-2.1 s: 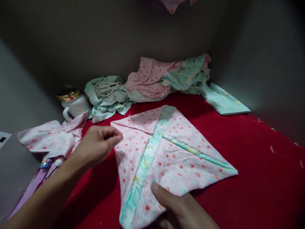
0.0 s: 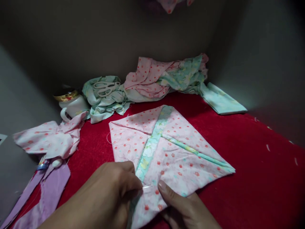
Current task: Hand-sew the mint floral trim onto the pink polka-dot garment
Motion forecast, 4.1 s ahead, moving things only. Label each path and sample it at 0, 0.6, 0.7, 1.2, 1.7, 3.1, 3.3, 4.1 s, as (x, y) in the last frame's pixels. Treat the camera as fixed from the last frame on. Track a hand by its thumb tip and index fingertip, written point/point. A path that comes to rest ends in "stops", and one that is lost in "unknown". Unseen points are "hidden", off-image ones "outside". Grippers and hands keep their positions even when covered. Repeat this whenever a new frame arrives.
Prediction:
left hand: (129, 203)/(133, 219) (136, 196)/(133, 216) (136, 195)/(133, 217) (136, 196)/(135, 214) (144, 186)/(143, 202) (132, 189)/(138, 194) (131, 195)/(137, 192) (133, 198)/(138, 188)

